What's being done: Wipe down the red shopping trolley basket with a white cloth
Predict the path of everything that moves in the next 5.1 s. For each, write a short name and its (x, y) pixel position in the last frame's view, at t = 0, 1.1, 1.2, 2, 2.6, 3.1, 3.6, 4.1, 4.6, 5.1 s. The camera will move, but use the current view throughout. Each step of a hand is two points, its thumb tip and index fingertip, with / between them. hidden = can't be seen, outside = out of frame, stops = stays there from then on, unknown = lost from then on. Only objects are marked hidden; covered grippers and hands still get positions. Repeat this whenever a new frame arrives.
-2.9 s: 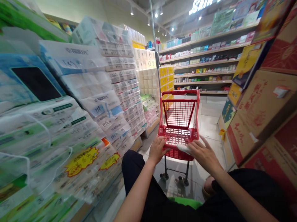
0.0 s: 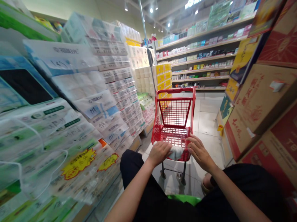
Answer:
red shopping trolley: (174, 126) (175, 126) (173, 126) (166, 127) stops
white cloth: (175, 153) (177, 160) (174, 157) (180, 159) (183, 156) (179, 153) (171, 142) (180, 150) (166, 137) (186, 154)
left hand: (173, 152)/(171, 147) (174, 157)/(174, 150) (172, 151)/(172, 145) (177, 156)/(177, 150) (184, 156)/(180, 148) (179, 150)/(177, 143) (173, 138)/(170, 135) (179, 148)/(178, 141) (166, 134)/(164, 131) (184, 151)/(182, 144)
right hand: (190, 149)/(187, 149) (193, 154)/(192, 155) (192, 151)/(191, 153) (187, 148)/(186, 152) (187, 151)/(183, 148) (191, 149)/(187, 148) (188, 146)/(187, 148) (187, 150)/(187, 150) stops

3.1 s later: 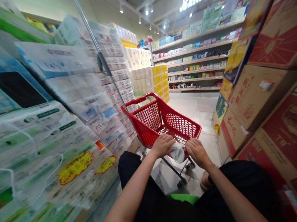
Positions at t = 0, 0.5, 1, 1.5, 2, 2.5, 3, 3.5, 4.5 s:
white cloth: (177, 152) (169, 142) (178, 150) (164, 137) (184, 153) (170, 142) (196, 151) (171, 145) (175, 154)
left hand: (177, 149)/(175, 143) (170, 138)/(167, 135) (177, 148)/(176, 141) (164, 134)/(162, 131) (182, 151)/(180, 143) (168, 137)/(166, 135) (195, 149)/(189, 144) (169, 141)/(167, 138) (174, 146)/(171, 146)
right hand: (188, 148)/(185, 148) (185, 146)/(185, 147) (185, 150)/(185, 150) (185, 148)/(186, 150) (185, 152)/(184, 150) (189, 148)/(189, 150) (201, 143)/(200, 147) (197, 147)/(196, 150) (190, 140)/(187, 140)

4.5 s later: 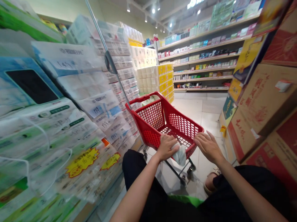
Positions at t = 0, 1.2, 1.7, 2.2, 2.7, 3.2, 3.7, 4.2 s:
red shopping trolley: (166, 126) (177, 126) (175, 126) stops
white cloth: (180, 154) (178, 152) (172, 146) (185, 158) (190, 157) (178, 160) (172, 143) (194, 158)
left hand: (179, 146)/(176, 146) (173, 145)/(175, 142) (170, 140)/(171, 137) (182, 157)/(176, 151) (191, 154)/(183, 152) (175, 154)/(174, 148) (168, 134)/(168, 136) (191, 159)/(186, 155)
right hand: (196, 141)/(193, 140) (197, 154)/(197, 150) (193, 152)/(196, 150) (192, 152)/(193, 151) (194, 155)/(192, 151) (194, 159)/(195, 153) (193, 154)/(196, 151) (196, 154)/(196, 152)

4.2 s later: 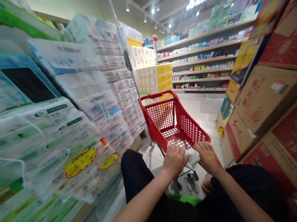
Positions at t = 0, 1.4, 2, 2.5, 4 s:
white cloth: (192, 158) (183, 154) (193, 151) (180, 155) (192, 149)
left hand: (189, 158)/(184, 155) (172, 146)/(174, 146) (169, 145)/(171, 148) (177, 157)/(173, 158) (182, 160)/(174, 158)
right hand: (194, 154)/(194, 152) (183, 155)/(184, 153) (194, 154)/(194, 148) (179, 159)/(181, 159) (193, 145)/(188, 144)

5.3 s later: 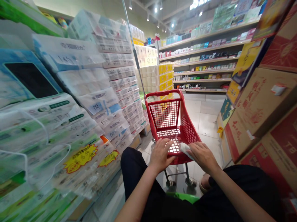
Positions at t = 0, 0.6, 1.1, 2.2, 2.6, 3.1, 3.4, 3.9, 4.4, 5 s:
red shopping trolley: (171, 126) (173, 126) (171, 127) (170, 127) (167, 128) (165, 128) (164, 128) (167, 127) (168, 129) (168, 130)
white cloth: (186, 149) (169, 150) (190, 147) (184, 149) (173, 155) (180, 135) (179, 135) (180, 151) (182, 140) (182, 146)
left hand: (176, 157)/(175, 144) (171, 154)/(169, 139) (171, 156)/(170, 145) (167, 155)/(165, 147) (174, 160)/(170, 154) (171, 159)/(165, 157) (170, 158)/(164, 156) (174, 158)/(168, 156) (173, 159)/(167, 158) (175, 161)/(169, 160)
right hand: (188, 151)/(190, 151) (169, 151)/(171, 153) (193, 149)/(192, 147) (186, 151)/(186, 150) (178, 157)/(175, 153) (181, 134)/(178, 132) (179, 133)/(178, 132) (182, 152)/(181, 152) (184, 137)/(181, 138) (185, 144)/(183, 145)

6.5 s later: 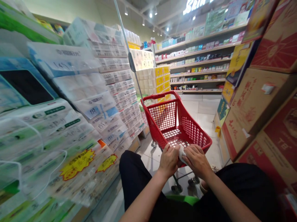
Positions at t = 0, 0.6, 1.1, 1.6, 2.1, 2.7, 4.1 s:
red shopping trolley: (174, 128) (166, 129) (162, 130) stops
white cloth: (182, 154) (187, 149) (186, 151) (193, 142) (181, 136) (185, 139) (161, 140)
left hand: (182, 159)/(181, 147) (173, 153)/(172, 142) (177, 149)/(175, 140) (173, 144)/(172, 133) (169, 139)/(168, 132) (168, 141)/(166, 131) (159, 137)/(161, 132)
right hand: (184, 156)/(183, 154) (190, 149)/(189, 149) (188, 154)/(187, 147) (195, 145)/(195, 141) (181, 139)/(182, 137) (188, 144)/(186, 136) (195, 143)/(195, 143)

